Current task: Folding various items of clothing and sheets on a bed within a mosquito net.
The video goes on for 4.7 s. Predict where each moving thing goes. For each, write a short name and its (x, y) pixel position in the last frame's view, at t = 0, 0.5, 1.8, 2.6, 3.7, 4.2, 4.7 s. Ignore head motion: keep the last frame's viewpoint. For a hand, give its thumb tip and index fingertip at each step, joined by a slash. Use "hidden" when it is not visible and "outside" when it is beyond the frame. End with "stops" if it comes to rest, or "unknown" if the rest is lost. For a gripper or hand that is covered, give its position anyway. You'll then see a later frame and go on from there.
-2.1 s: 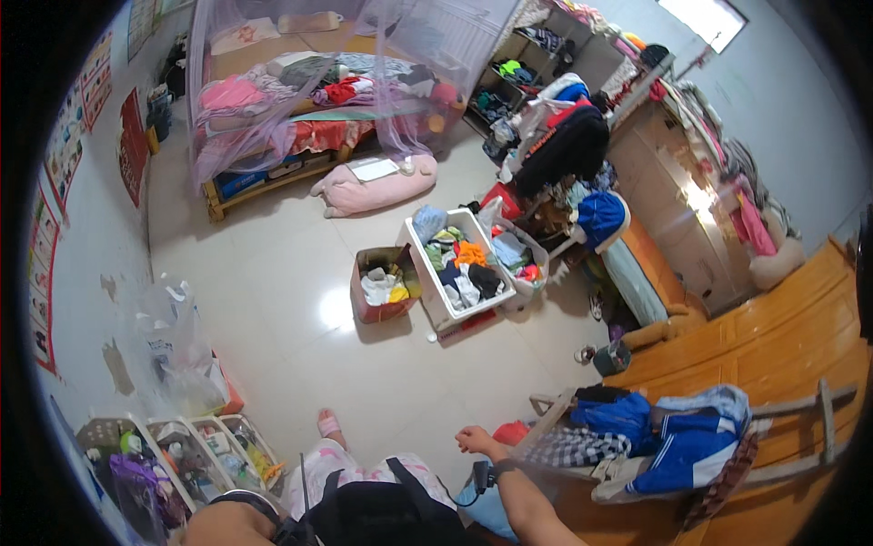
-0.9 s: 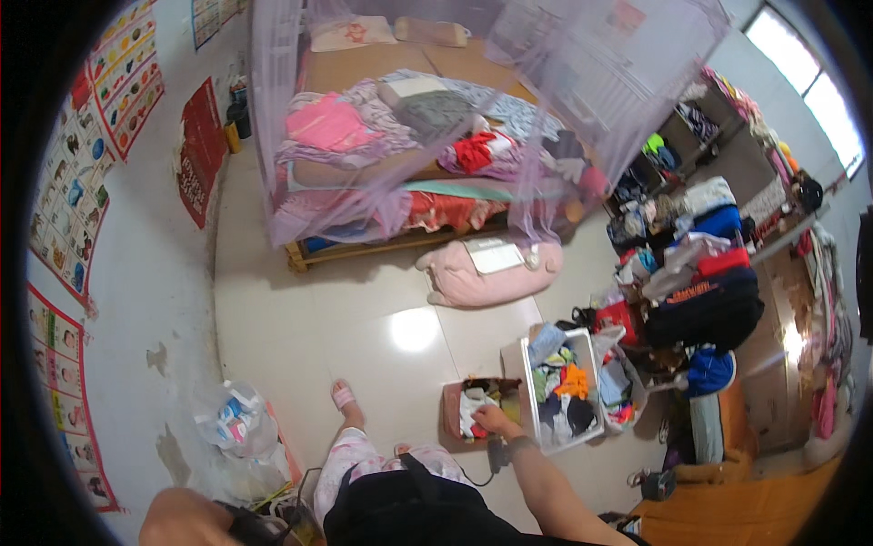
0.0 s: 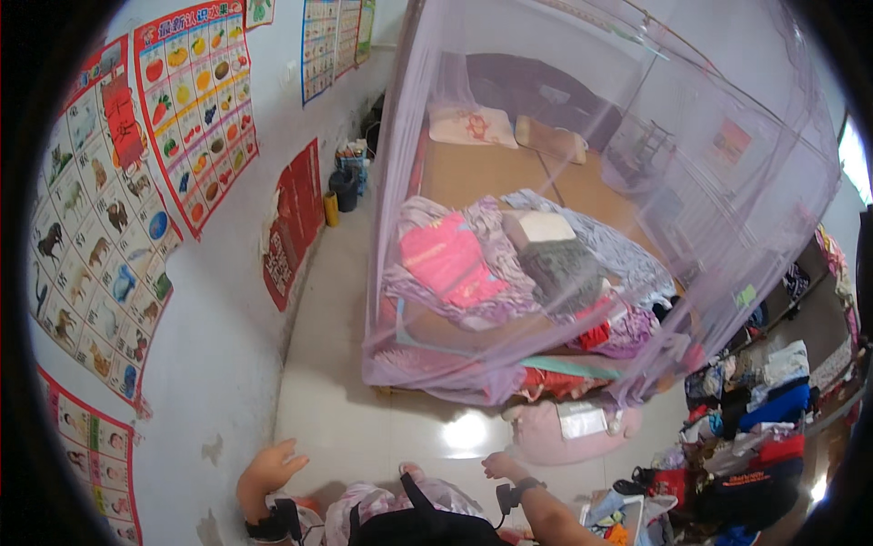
sheer purple mosquito net: (573, 184) (573, 184) (573, 184) (475, 94) (513, 106) (538, 126) (538, 117)
left hand: (304, 458)/(292, 441) (254, 373)/(251, 372) (306, 195)/(305, 201) (330, 142)/(329, 146) (354, 144)/(355, 148) (386, 132)/(386, 136) (441, 88)/(447, 86)
right hand: (481, 461)/(484, 464) (383, 388)/(388, 395) (380, 238)/(379, 246) (416, 149)/(413, 155) (448, 184)/(453, 189) (467, 206)/(467, 213) (484, 170)/(495, 177)

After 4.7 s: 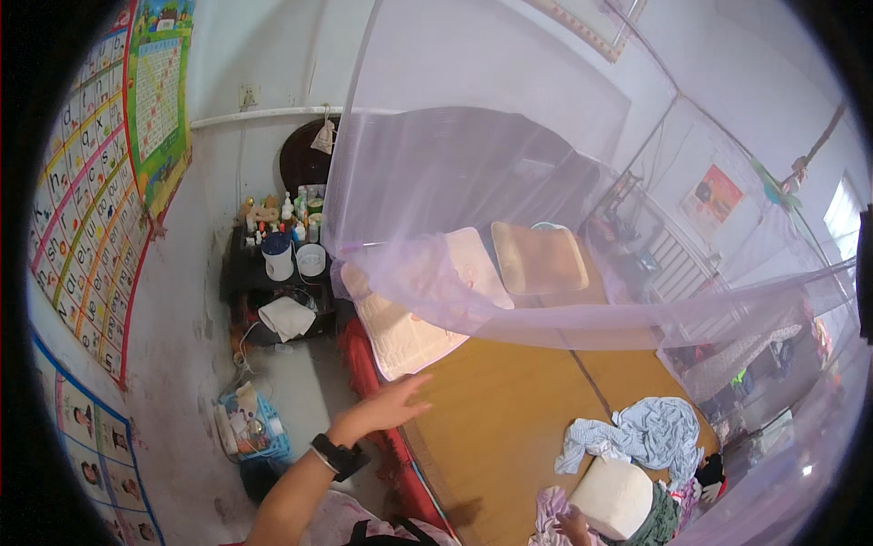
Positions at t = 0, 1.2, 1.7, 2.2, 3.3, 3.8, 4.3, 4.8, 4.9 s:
sheer purple mosquito net: (587, 321) hidden (399, 320) hidden hidden hidden hidden hidden hidden
purple and white floral striped sheet: (552, 516) (552, 516) (552, 516) outside (548, 533) (524, 520) (513, 480) (503, 481) (503, 481)
right hand: (556, 513)/(565, 503) outside outside outside (532, 488)/(528, 489) (497, 484)/(496, 486) outside outside outside

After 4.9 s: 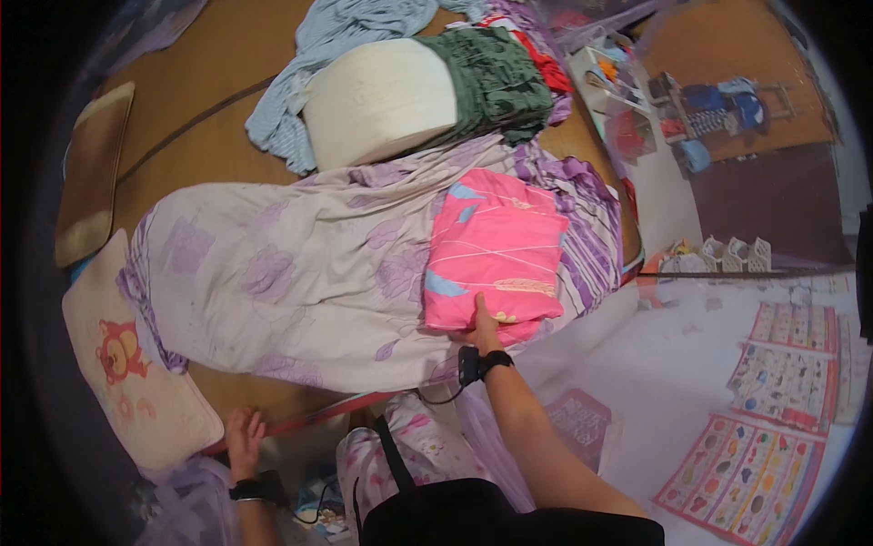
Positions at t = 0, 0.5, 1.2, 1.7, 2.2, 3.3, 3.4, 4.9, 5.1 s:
purple and white floral striped sheet: (325, 273) (325, 273) (302, 276) (277, 292) (294, 269) (285, 302) (278, 337) (336, 298) (330, 304)
folded pink patterned sheet: (496, 255) (500, 237) (476, 237) stops
left hand: (236, 414)/(237, 406) (254, 400)/(255, 393) (249, 366)/(262, 359) (243, 353)/(241, 338) (142, 377)/(150, 374) (194, 433)/(197, 429) (221, 489)/(221, 485) (316, 431)/(316, 426) (286, 443)/(289, 442)
right hand: (475, 294)/(471, 306) (528, 268)/(521, 271) (355, 358)/(351, 351) (446, 382)/(436, 382) (553, 199)/(548, 161) (358, 365)/(356, 358) (367, 428)/(367, 424) (514, 264)/(517, 270) (528, 236)/(521, 245)

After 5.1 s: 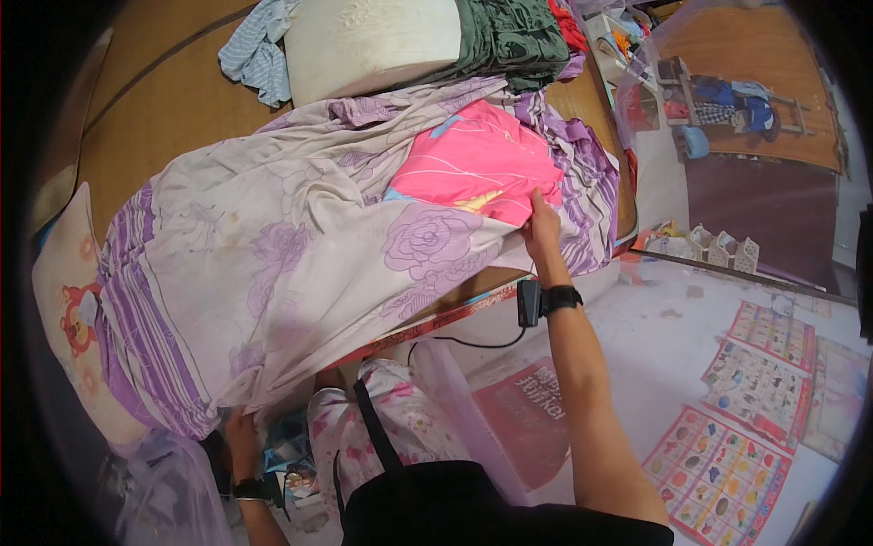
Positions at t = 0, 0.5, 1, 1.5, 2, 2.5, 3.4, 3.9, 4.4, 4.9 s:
purple and white floral striped sheet: (300, 253) (308, 278) (300, 277) (269, 260) (235, 256) (233, 256) (281, 271) (295, 263) (228, 217) (270, 196)
left hand: (250, 410)/(253, 407) (235, 435)/(237, 447) (248, 443)/(252, 449) (199, 332)/(194, 323) (218, 326)/(198, 324) (220, 322)/(200, 321) (200, 303)/(172, 283) (234, 317)/(226, 311) unknown
right hand: (530, 195)/(521, 204) (487, 311)/(477, 323) (521, 335)/(527, 337) (461, 238)/(466, 235) (256, 160)/(252, 137) (220, 93)/(224, 74) (314, 252)/(329, 212) (378, 302)/(389, 285) (136, 50)/(145, 37) (299, 234)/(296, 195)

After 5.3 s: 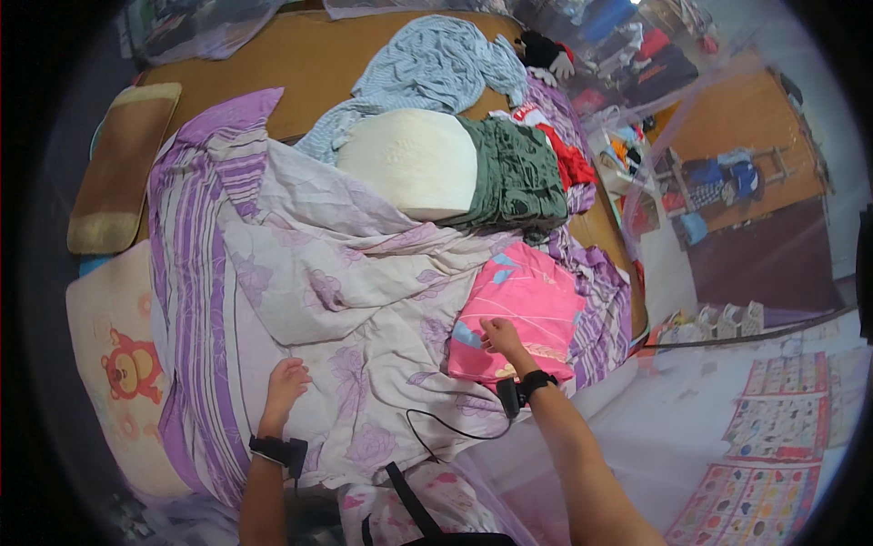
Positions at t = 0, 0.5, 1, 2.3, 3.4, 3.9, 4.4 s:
folded pink patterned sheet: (518, 314) (520, 319) (517, 321) (520, 289) stops
white foam pillow in green printed shirt: (457, 168) (457, 168) (455, 182) (563, 348) (463, 440) (458, 417) (402, 399)
left hand: (301, 367)/(301, 360) (392, 270)/(393, 268) (467, 230)/(461, 229) (716, 402)/(679, 358) (339, 477)/(342, 482) (361, 458)/(360, 454) (311, 484)/(310, 469)
right hand: (478, 318)/(481, 325) (466, 315)/(462, 335) (459, 322)/(461, 342) (578, 403)/(613, 361) (607, 447)/(580, 448) (588, 444)/(580, 437) (572, 419)/(561, 414)

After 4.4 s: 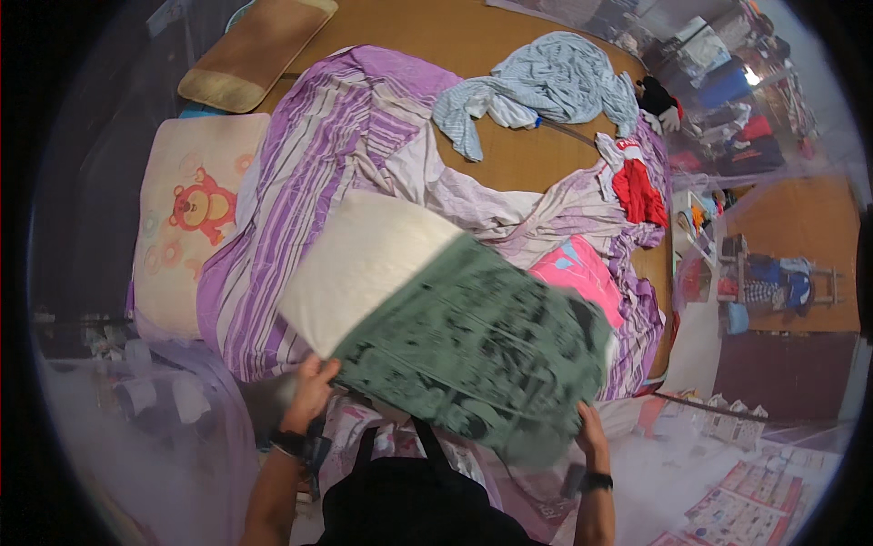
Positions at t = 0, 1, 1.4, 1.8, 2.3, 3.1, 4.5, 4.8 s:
sheer purple mosquito net: (737, 409) (628, 521) (660, 510) (653, 498) (687, 430) (612, 326) (705, 286) (705, 286)
white foam pillow in green printed shirt: (443, 328) (395, 301) stops
left hand: (335, 358)/(340, 346) (293, 334)/(297, 336) (319, 353)/(324, 353) (403, 405)/(407, 404) (443, 389)/(445, 384) (565, 352)/(549, 322) (672, 427)/(666, 427) (684, 394)/(680, 394)
right hand: (579, 402)/(571, 396) (522, 533)/(523, 506) outside/(679, 480) outside/(692, 522) unknown

